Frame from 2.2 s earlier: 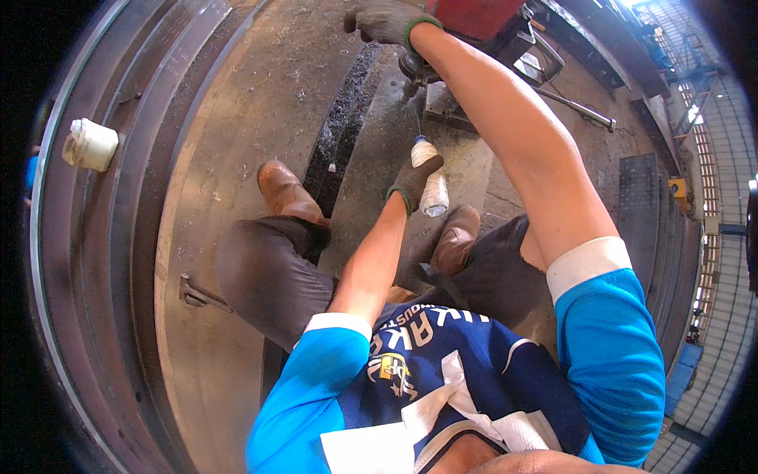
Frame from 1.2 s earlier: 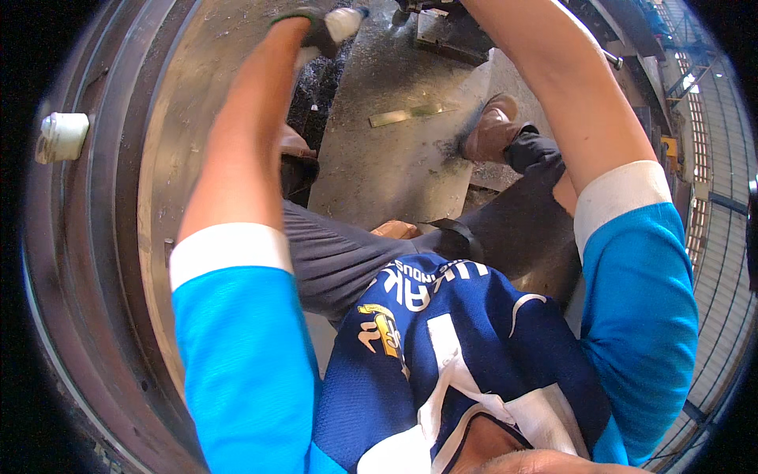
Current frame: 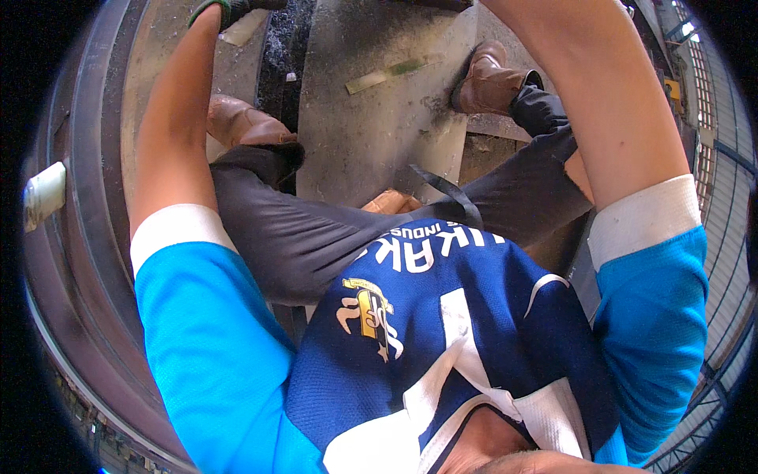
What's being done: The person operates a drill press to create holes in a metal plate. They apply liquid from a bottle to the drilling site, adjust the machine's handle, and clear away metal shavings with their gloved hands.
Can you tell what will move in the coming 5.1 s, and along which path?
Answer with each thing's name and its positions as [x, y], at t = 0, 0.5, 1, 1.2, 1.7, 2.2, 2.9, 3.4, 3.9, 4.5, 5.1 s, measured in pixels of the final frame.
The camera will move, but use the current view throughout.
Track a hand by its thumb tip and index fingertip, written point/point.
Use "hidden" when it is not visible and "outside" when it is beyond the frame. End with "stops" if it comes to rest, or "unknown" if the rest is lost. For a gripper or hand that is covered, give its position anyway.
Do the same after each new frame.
white squeeze bottle with blue cap: [246, 21] [276, 19] [275, 15] [275, 15] [282, 2] [284, 23] [288, 14] [288, 28] [292, 29] [299, 34] [298, 35]
left hand: [287, 6]/outside [279, 36]/[271, 17] [273, 39]/[265, 17] [275, 37]/[267, 16] [292, 17]/outside [304, 22]/[279, 23] [304, 24]/[294, 7] [320, 21]/[293, 30] [303, 39]/[287, 29] [310, 45]/[296, 29] [307, 46]/[292, 36]

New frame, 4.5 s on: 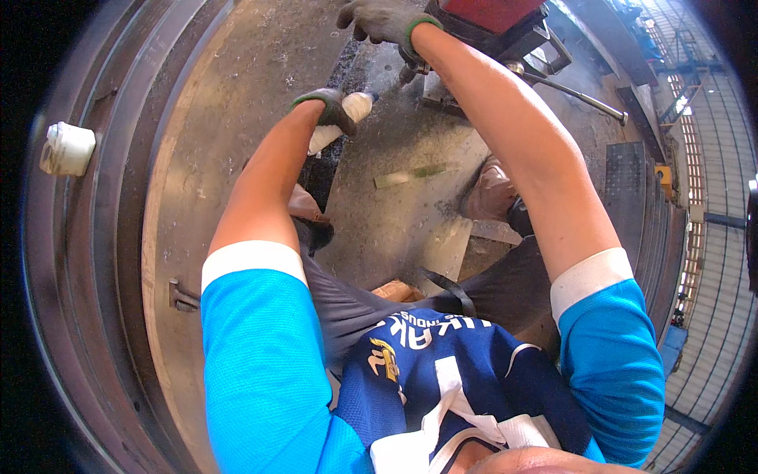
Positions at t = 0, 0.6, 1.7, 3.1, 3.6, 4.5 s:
left hand: [349, 133]/[339, 113] [348, 134]/[335, 119] [349, 133]/[338, 111] [365, 119]/[352, 97] [353, 134]/[336, 122] [357, 135]/[344, 112]
right hand: [359, 28]/[345, 24] [358, 28]/[345, 25] [357, 33]/[343, 28] [358, 34]/[343, 31] [356, 37]/[341, 32] [349, 39]/[328, 33]

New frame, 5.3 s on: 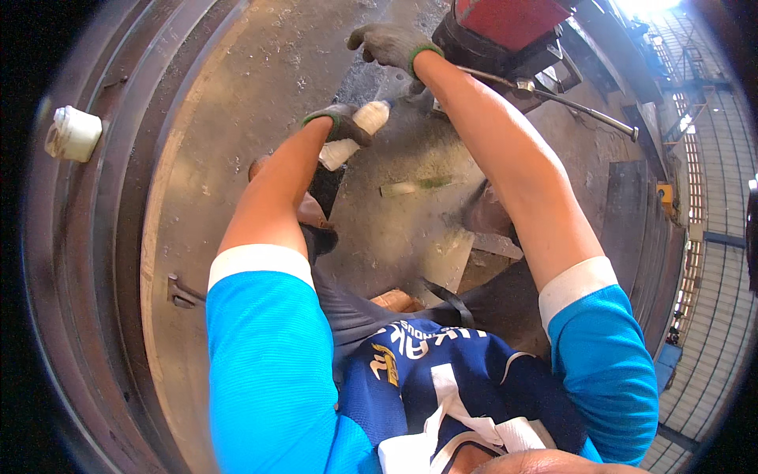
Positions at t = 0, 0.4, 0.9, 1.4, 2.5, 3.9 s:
left hand: [367, 144]/[353, 123] [384, 138]/[370, 115] [372, 147]/[354, 130] [382, 139]/[366, 121] [371, 149]/[351, 129] [371, 145]/[355, 124]

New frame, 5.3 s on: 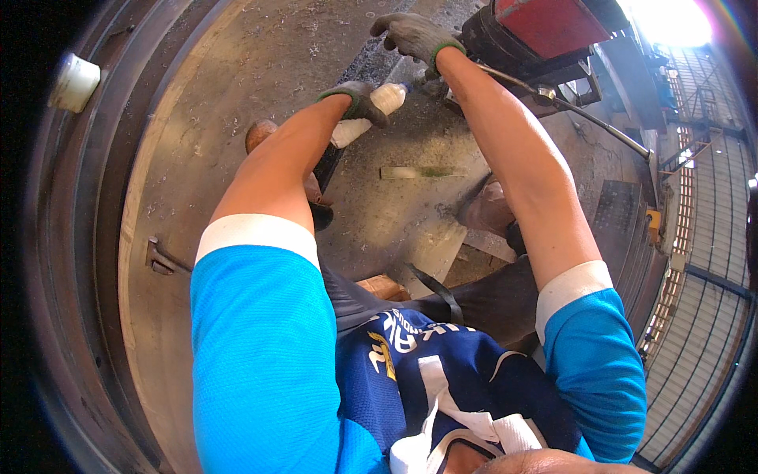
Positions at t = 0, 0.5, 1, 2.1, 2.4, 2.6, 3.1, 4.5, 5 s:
white squeeze bottle with blue cap: [368, 114] [363, 115] [363, 115] [366, 114] [369, 114] [369, 115] [372, 113] [377, 123] [367, 138]
left hand: [385, 120]/[367, 103] [374, 127]/[355, 106] [384, 114]/[358, 109] [392, 114]/[369, 107] [384, 120]/[369, 103] [398, 113]/[372, 104] [385, 128]/[377, 102] [390, 137]/[380, 106] [396, 143]/[385, 122]
right hand: [392, 33]/[373, 27] [389, 32]/[372, 27] [388, 31]/[371, 27] [393, 44]/[379, 34] [391, 45]/[379, 36] [390, 45]/[377, 36] [393, 41]/[379, 35] [385, 46]/[372, 42] [365, 45]/[366, 39]

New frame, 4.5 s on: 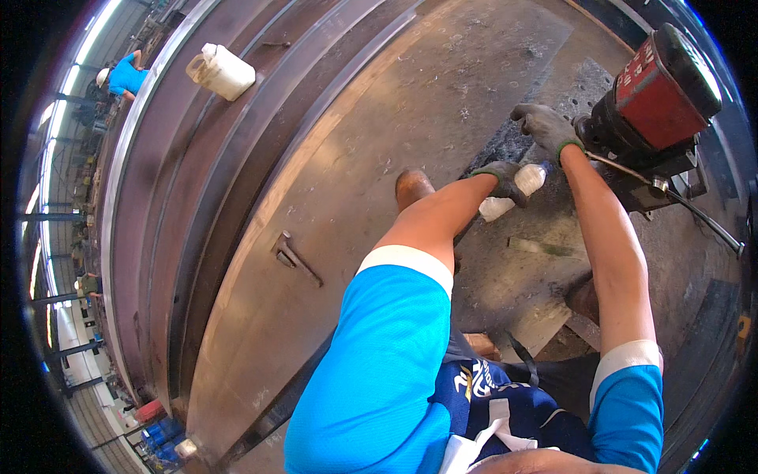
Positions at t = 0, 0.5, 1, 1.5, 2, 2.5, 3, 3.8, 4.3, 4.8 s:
white squeeze bottle with blue cap: [514, 191] [531, 209] [503, 215] [502, 215] [508, 216] [501, 215] [529, 242] [572, 270] [600, 289] [600, 289]
metal drill press feed handle: [659, 185] [660, 182] [653, 171] [648, 172] [650, 175] [645, 172] [558, 134] [591, 144] [610, 151] [612, 151]
flat greenish strip: [541, 246] [541, 246] hidden hidden hidden hidden hidden hidden hidden [548, 148]
left hand: [523, 207]/[519, 175] [528, 214]/[521, 191] [507, 202]/[505, 186] [506, 198]/[503, 184] [512, 198]/[509, 184] [508, 196]/[507, 182] [521, 228]/[527, 212] [538, 249]/[533, 236] [519, 261]/[514, 249] [503, 185]/[496, 177]
right hand: [527, 121]/[516, 114] [510, 117]/[511, 111] [504, 108]/[504, 105] [497, 108]/[500, 106] [500, 111]/[502, 106] [500, 112]/[501, 108] [489, 103]/[493, 98] [490, 105]/[494, 100] [489, 112]/[492, 106] [489, 113]/[491, 107]

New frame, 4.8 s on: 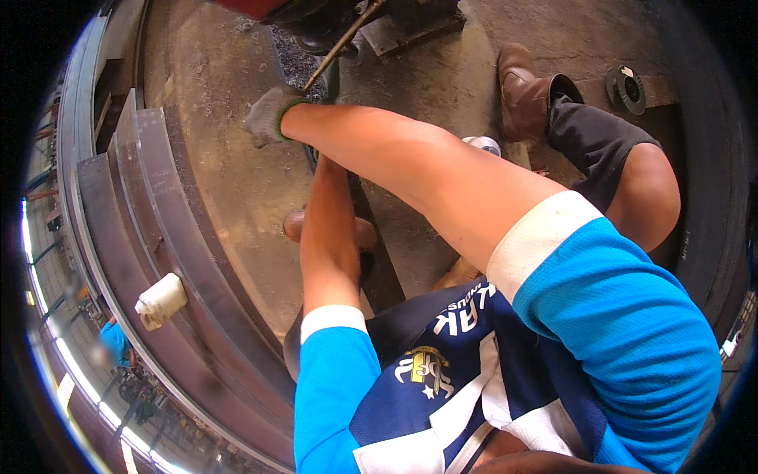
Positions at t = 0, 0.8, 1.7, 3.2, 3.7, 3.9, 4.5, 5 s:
metal drill press feed handle: [377, 6] outside [384, 3] [387, 4] outside stops
flat greenish strip: [333, 81] [342, 82] [349, 88] hidden [349, 88] [379, 132] [345, 98] [310, 169]
left hand: [351, 139]/[344, 136] [338, 126]/[336, 125] [343, 128]/[337, 123] [376, 148]/[367, 142] [353, 120]/[347, 125] [352, 166]/[346, 167] [353, 132]/[346, 132] [311, 198]/[303, 197]
right hand: [263, 142]/[264, 130] [268, 140]/[272, 130] [269, 140]/[271, 130] [257, 135]/[241, 131] [425, 42]/[386, 33] [432, 44]/[402, 29] [451, 33]/[432, 36] [455, 58]/[450, 56]

